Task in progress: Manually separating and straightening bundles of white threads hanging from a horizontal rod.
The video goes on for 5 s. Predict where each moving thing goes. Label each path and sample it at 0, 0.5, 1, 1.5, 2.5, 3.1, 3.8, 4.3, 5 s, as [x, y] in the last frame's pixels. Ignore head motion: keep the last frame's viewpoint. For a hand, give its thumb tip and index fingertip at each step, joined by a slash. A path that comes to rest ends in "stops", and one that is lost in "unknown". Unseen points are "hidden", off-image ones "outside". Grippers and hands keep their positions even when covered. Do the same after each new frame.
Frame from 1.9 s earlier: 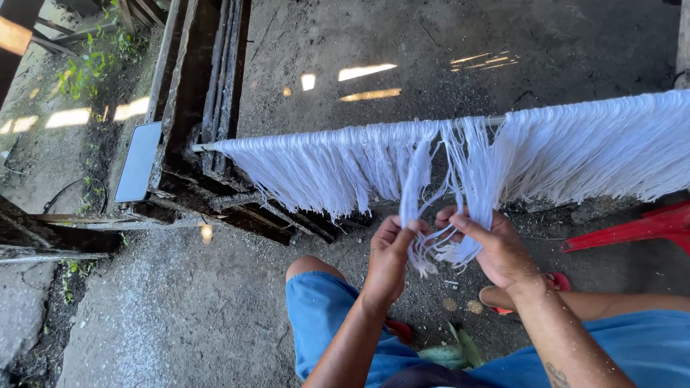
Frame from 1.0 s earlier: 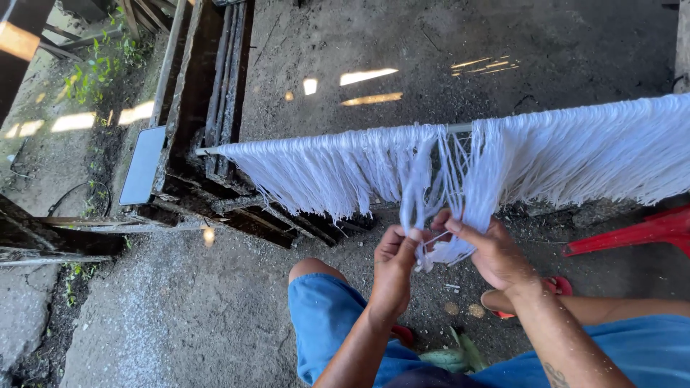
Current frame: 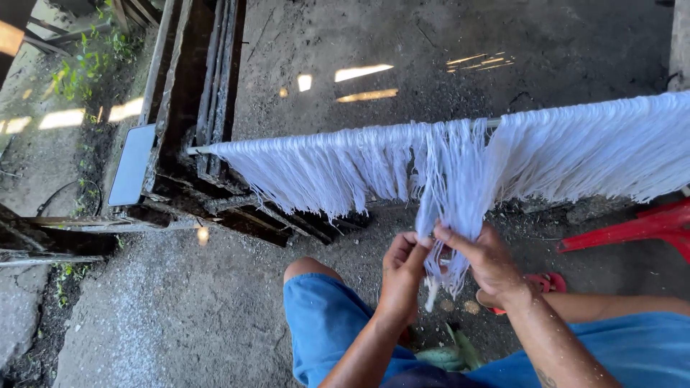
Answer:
bundle of white threads: [455, 183] [459, 171] [455, 170] [478, 177] [462, 185] [462, 185] [487, 185] [491, 166] [477, 173]
left hand: [428, 239]/[429, 246] [430, 233]/[437, 239] [426, 243]/[428, 246] [407, 253]/[405, 263] [432, 258]/[434, 262] [436, 270]/[439, 280] [459, 285]/[453, 292] [407, 216]/[409, 211] [401, 158]/[405, 132]
right hand: [438, 232]/[434, 228] [462, 202]/[456, 217] [446, 208]/[437, 217] [493, 207]/[483, 212] [434, 248]/[435, 250] [437, 248]/[425, 252] [490, 244]/[492, 255] [478, 240]/[475, 233] [455, 195]/[438, 205]

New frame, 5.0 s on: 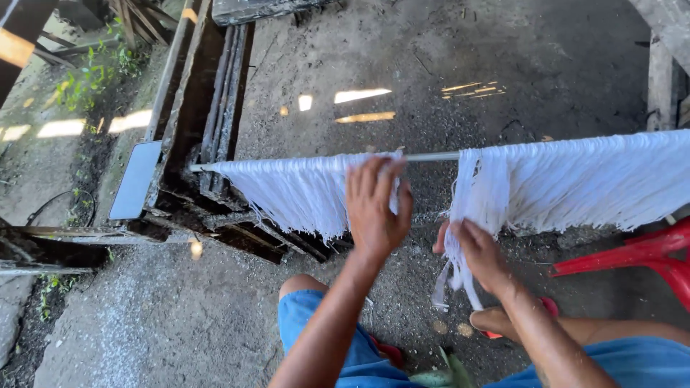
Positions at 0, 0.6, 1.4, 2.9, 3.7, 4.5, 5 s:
bundle of white threads: [472, 199] [467, 199] [468, 208] [465, 205] [462, 205] [453, 209] [452, 209]
left hand: [401, 184]/[405, 160] [459, 234]/[454, 235] [438, 254]/[436, 264] [426, 272]/[432, 290] [418, 284]/[416, 295] [463, 248]/[462, 240] [461, 252]/[455, 253]
right hand: [451, 220]/[435, 229] [475, 234]/[470, 232] [464, 246]/[458, 248] [467, 243]/[475, 251] [468, 256]/[464, 264] [441, 320]/[440, 308] [470, 249]/[468, 252]

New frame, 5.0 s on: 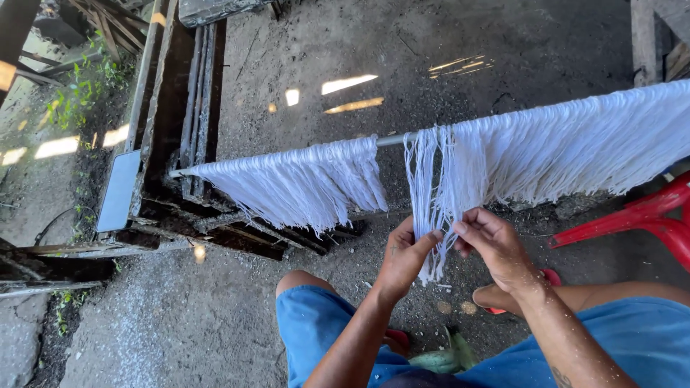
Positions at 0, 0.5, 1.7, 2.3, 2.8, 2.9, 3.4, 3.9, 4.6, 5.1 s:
bundle of white threads: [437, 189] [407, 192] [418, 187] [409, 193] [405, 190] [406, 189] [409, 188] [408, 191] [420, 188] [416, 183]
left hand: [444, 230]/[439, 232] [408, 235]/[411, 234] [447, 234]/[438, 237] [430, 242]/[429, 249] [426, 237]/[424, 239] [427, 242]/[423, 248] [411, 237]/[411, 240] [404, 237]/[404, 235] [427, 233]/[427, 231] [426, 217]/[431, 221]
right hand: [456, 226]/[455, 229] [485, 211]/[483, 218] [449, 217]/[451, 221] [466, 215]/[469, 217] [479, 210]/[477, 212] [473, 215]/[470, 215] [429, 226]/[429, 223] [452, 221]/[452, 227] [442, 230]/[444, 231] [465, 217]/[466, 214]

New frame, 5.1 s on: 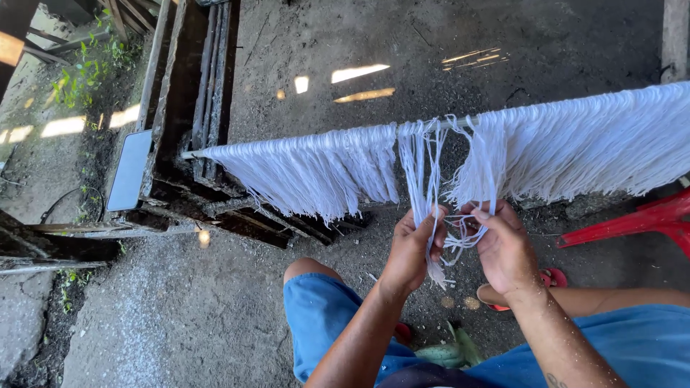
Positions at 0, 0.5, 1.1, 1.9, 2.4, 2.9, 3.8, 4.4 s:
left hand: [441, 210]/[445, 214] [442, 209]/[442, 210] [429, 261]/[439, 276] [424, 234]/[418, 242] [407, 237]/[408, 238] [408, 244]/[419, 266] [418, 236]/[415, 239] [413, 253]/[413, 256]
right hand: [480, 211]/[480, 208] [468, 201]/[462, 210] [478, 215]/[478, 222] [427, 225]/[426, 222] [464, 209]/[463, 200] [422, 232]/[419, 233] [414, 222]/[416, 221] [473, 201]/[461, 197]

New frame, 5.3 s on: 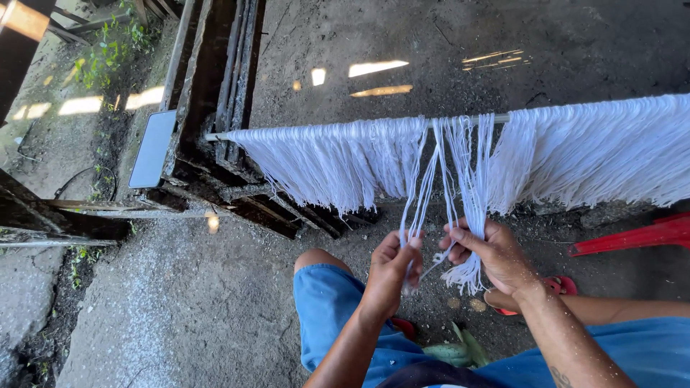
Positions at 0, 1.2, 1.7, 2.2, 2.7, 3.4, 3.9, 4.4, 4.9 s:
bundle of white threads: [453, 178] [449, 177] [450, 175] [482, 169] [474, 177] [518, 163] [409, 148] [428, 161] [424, 170]
left hand: [418, 238]/[420, 237] [426, 238]/[424, 237] [421, 233]/[430, 240] [399, 238]/[405, 235] [410, 233]/[411, 235] [402, 219]/[404, 223] [391, 129]/[397, 115] [396, 141]/[392, 121] [438, 190]/[412, 177]
right hand: [450, 231]/[448, 233] [418, 222]/[426, 230] [411, 226]/[415, 229] [472, 209]/[471, 210] [447, 222]/[445, 223] [539, 248]/[548, 241] [414, 140]/[422, 127] [449, 135]/[440, 132] [449, 188]/[442, 201]

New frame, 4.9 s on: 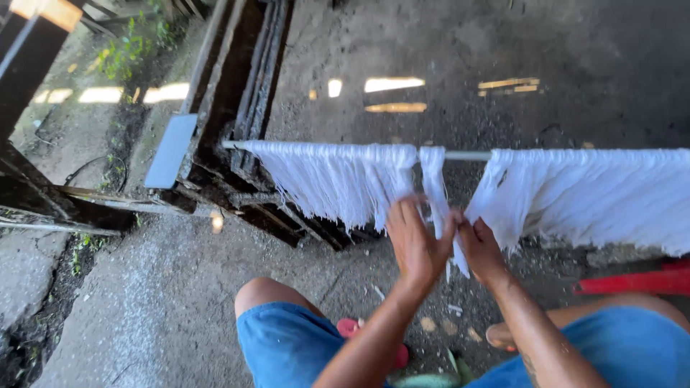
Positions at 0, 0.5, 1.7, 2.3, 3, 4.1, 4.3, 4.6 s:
bundle of white threads: [440, 196] [440, 195] [439, 203] [442, 199] [491, 209] [476, 197] stops
left hand: [452, 219]/[428, 204] [456, 223]/[442, 228] [467, 241]/[470, 264] [429, 242]/[433, 267] [470, 223]/[470, 223] [480, 230]/[463, 228] stops
right hand: [462, 216]/[454, 228] [472, 210]/[470, 229] [470, 210]/[471, 214] [487, 182]/[475, 195] [495, 262]/[491, 262] [490, 191]/[492, 190] [491, 188]/[495, 190] [494, 179]/[493, 183]

